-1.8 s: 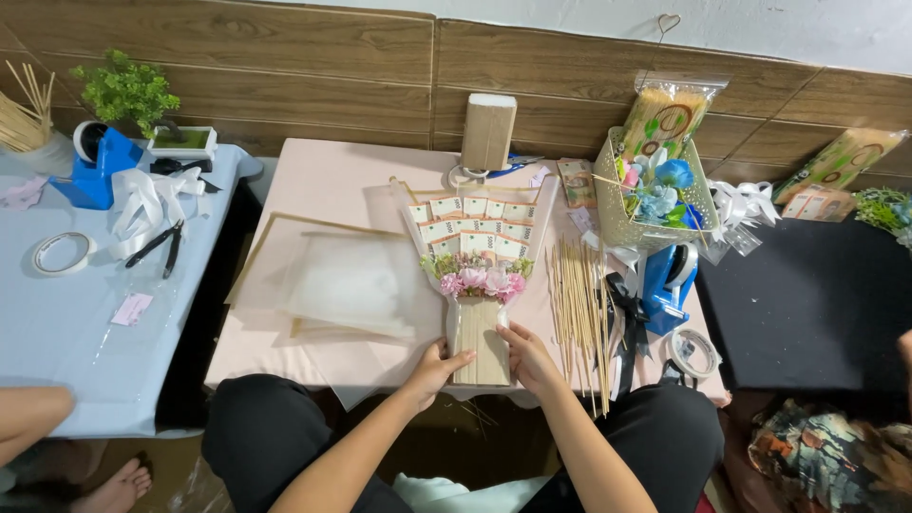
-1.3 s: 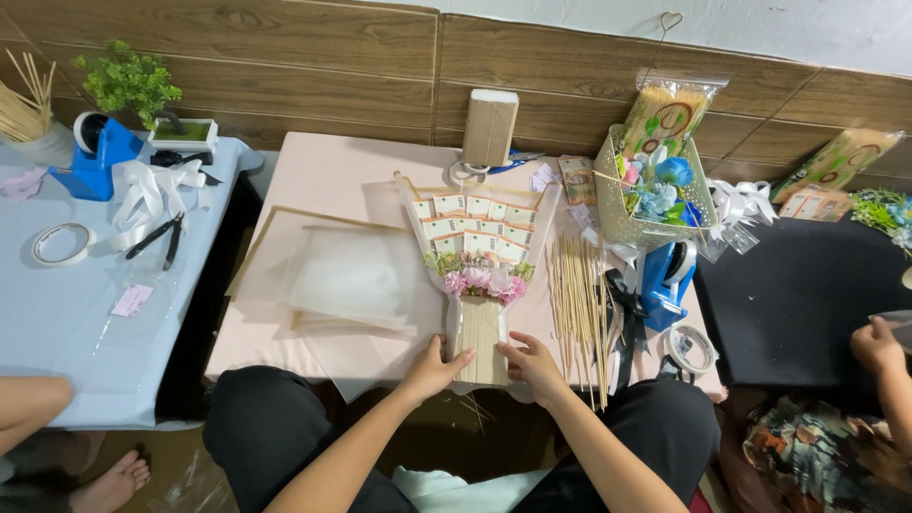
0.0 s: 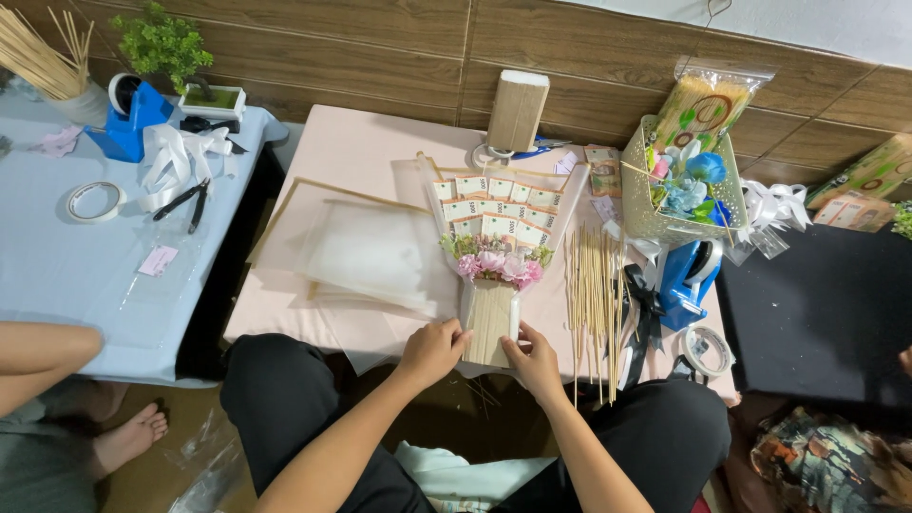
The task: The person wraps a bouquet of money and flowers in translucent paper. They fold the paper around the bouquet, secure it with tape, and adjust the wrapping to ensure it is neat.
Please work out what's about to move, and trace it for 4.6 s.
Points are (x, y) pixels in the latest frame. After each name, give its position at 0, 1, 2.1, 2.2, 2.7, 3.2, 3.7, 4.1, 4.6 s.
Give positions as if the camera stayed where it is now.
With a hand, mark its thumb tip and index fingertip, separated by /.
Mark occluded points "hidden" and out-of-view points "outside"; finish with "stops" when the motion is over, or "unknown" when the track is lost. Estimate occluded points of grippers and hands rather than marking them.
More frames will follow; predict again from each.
money and pink flower bouquet: (497, 254) (496, 251) (498, 249) (500, 250) (499, 250) (522, 255) stops
left hand: (471, 336)/(455, 346) (331, 270)/(288, 269) (472, 323)/(455, 307) (477, 325)/(457, 306) (494, 329)/(464, 311) (510, 341)/(482, 319) (505, 348)/(483, 332) (493, 344)/(475, 341) (345, 272)/(299, 277)
right hand: (495, 335)/(516, 323) (512, 333)/(524, 324) (515, 324)/(523, 314) (514, 324)/(523, 313) (507, 324)/(519, 318) (513, 325)/(528, 316) (521, 323)/(532, 318) (521, 321)/(537, 319) (525, 324)/(554, 318)

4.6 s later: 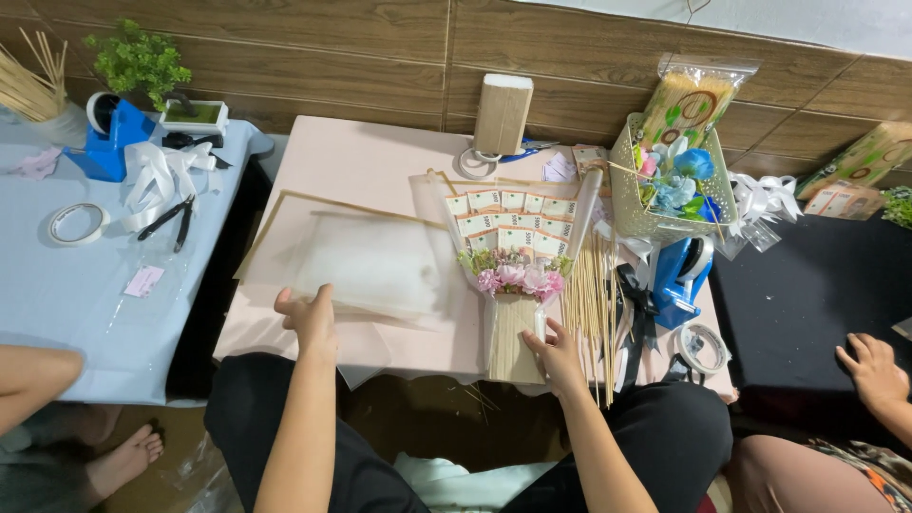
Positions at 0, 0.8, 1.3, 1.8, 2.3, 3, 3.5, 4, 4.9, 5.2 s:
stack of translucent gold-edged sheets: (356, 261) (356, 261) (356, 261) (356, 261) (359, 261) (360, 256) (358, 250) (363, 239) (376, 236) (372, 228)
left hand: (333, 287)/(287, 293) (343, 284)/(312, 303) (393, 300)/(380, 312) (373, 281)/(350, 303) (362, 281)/(339, 293) (365, 271)/(318, 301) (369, 271)/(329, 275) (385, 272)/(341, 270) (372, 265)/(363, 262) (380, 268)/(364, 265)

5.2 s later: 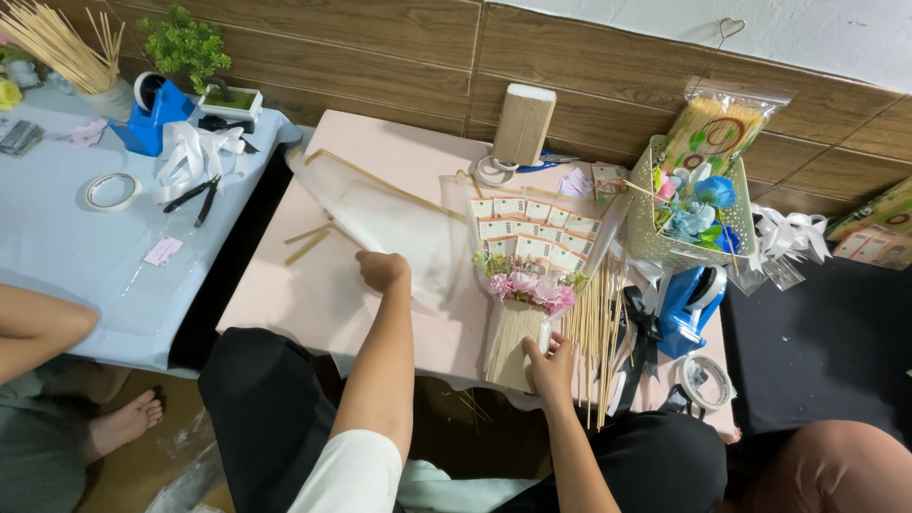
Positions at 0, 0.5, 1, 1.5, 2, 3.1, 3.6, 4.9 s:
stack of translucent gold-edged sheets: (382, 224) (374, 221) (345, 274) (343, 275) (346, 259) (340, 241) stops
left hand: (385, 264)/(371, 259) (375, 255)/(348, 243) (328, 302)/(301, 293) (324, 303)/(302, 293) (310, 277)/(294, 264) (308, 240)/(277, 219) (318, 256)/(286, 240) (299, 266)/(256, 262)

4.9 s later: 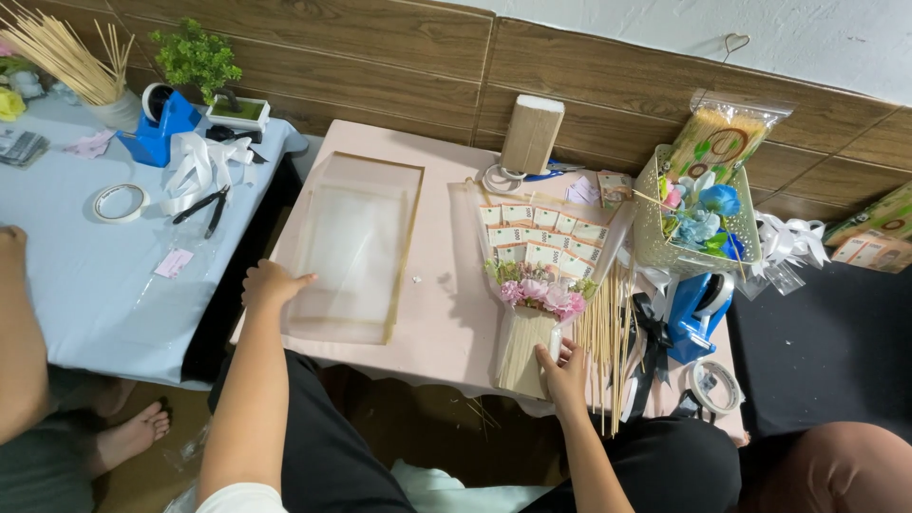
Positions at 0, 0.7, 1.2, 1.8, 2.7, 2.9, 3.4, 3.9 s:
money and pink flower bouquet: (540, 279) (538, 281) (529, 284) (529, 284) (519, 286) stops
left hand: (311, 274)/(267, 270) (272, 266)/(266, 266) (293, 260)/(253, 253) (283, 282)/(260, 276) (318, 259)/(272, 262) (330, 277)/(265, 262) (278, 270)/(280, 264) (293, 247)/(295, 243)
right hand: (532, 346)/(561, 342) (530, 352)/(558, 343) (529, 354)/(550, 343) (528, 353)/(549, 343) (520, 357)/(541, 345) stops

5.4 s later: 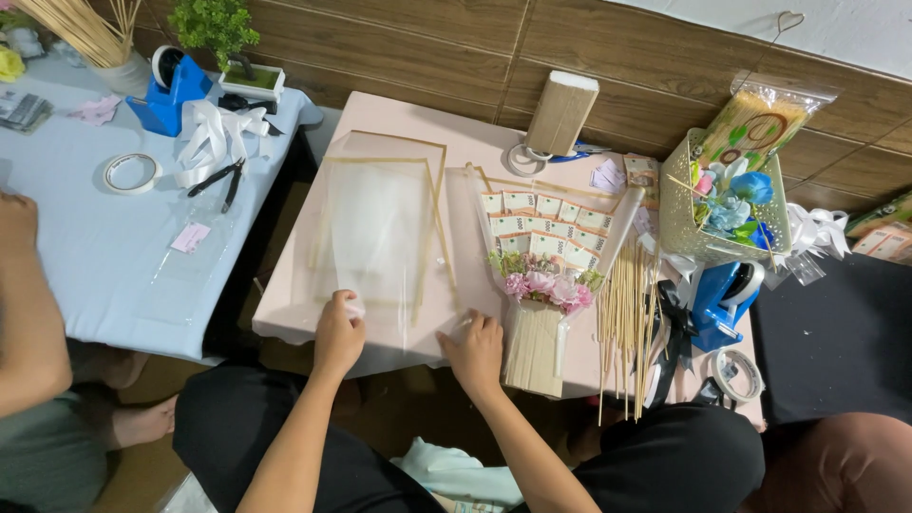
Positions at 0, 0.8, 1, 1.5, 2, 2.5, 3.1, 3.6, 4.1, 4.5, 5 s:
single translucent gold-edged sheet: (392, 264) (409, 260) (425, 261) (417, 261) (410, 263) (407, 265) (413, 275) (417, 297) (427, 301) (457, 278) (631, 297)
left hand: (358, 323)/(353, 301) (404, 309)/(404, 308) (413, 314)/(412, 313) (410, 317)/(405, 319) (399, 314)/(395, 314) (398, 315)/(383, 303) (397, 320)/(383, 310) (398, 340)/(392, 328) (407, 350)/(399, 339) (431, 334)/(431, 331) (485, 329)/(473, 314)
right hand: (440, 337)/(475, 316) (428, 351)/(424, 331) (429, 346)/(425, 325) (421, 354)/(411, 334) (423, 356)/(408, 337) (431, 355)/(402, 336) (447, 325)/(463, 307) (422, 314)/(439, 307) (425, 327)/(438, 303) (461, 323)/(474, 286) (618, 330)/(640, 300)

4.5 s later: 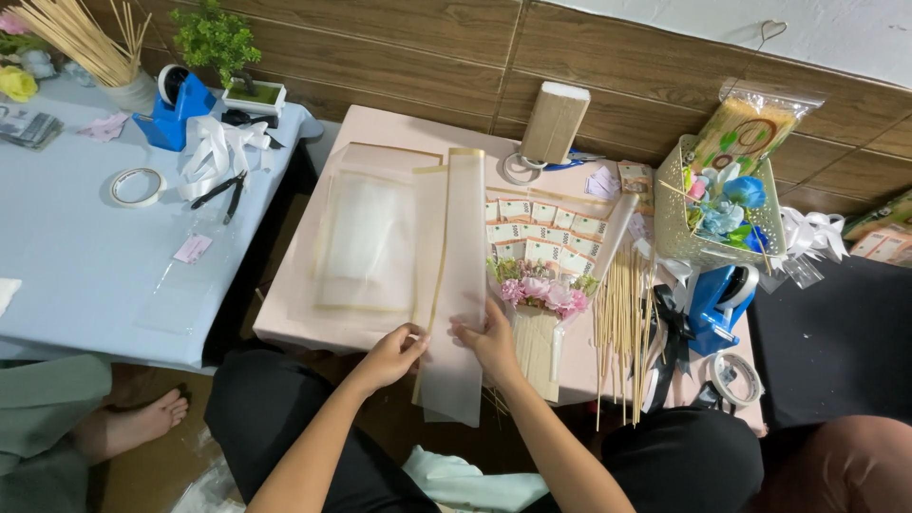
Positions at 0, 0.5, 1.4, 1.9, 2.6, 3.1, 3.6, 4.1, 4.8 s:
money and pink flower bouquet: (540, 275) (540, 275) (541, 277) (543, 276) (540, 277) (478, 257) (516, 284) (518, 282) (526, 285)
single translucent gold-edged sheet: (452, 285) (623, 301) (660, 325) (666, 327) (672, 327) (593, 321) (584, 306) (579, 312) (577, 319)
left hand: (426, 340)/(426, 338) (480, 335)/(469, 321) (552, 341)/(499, 319) (558, 347)/(503, 320) (542, 330)/(505, 318) (485, 326)/(450, 295) (521, 346)/(486, 319) (525, 338)/(490, 315) (533, 341)/(495, 316)
right hand: (455, 329)/(468, 293) (611, 335)/(633, 304) (644, 352)/(666, 333) (650, 351)/(672, 335) (651, 352)/(676, 333) (575, 349)/(602, 322) (539, 344)/(567, 325) (538, 345)/(565, 330) (548, 349)/(572, 331)

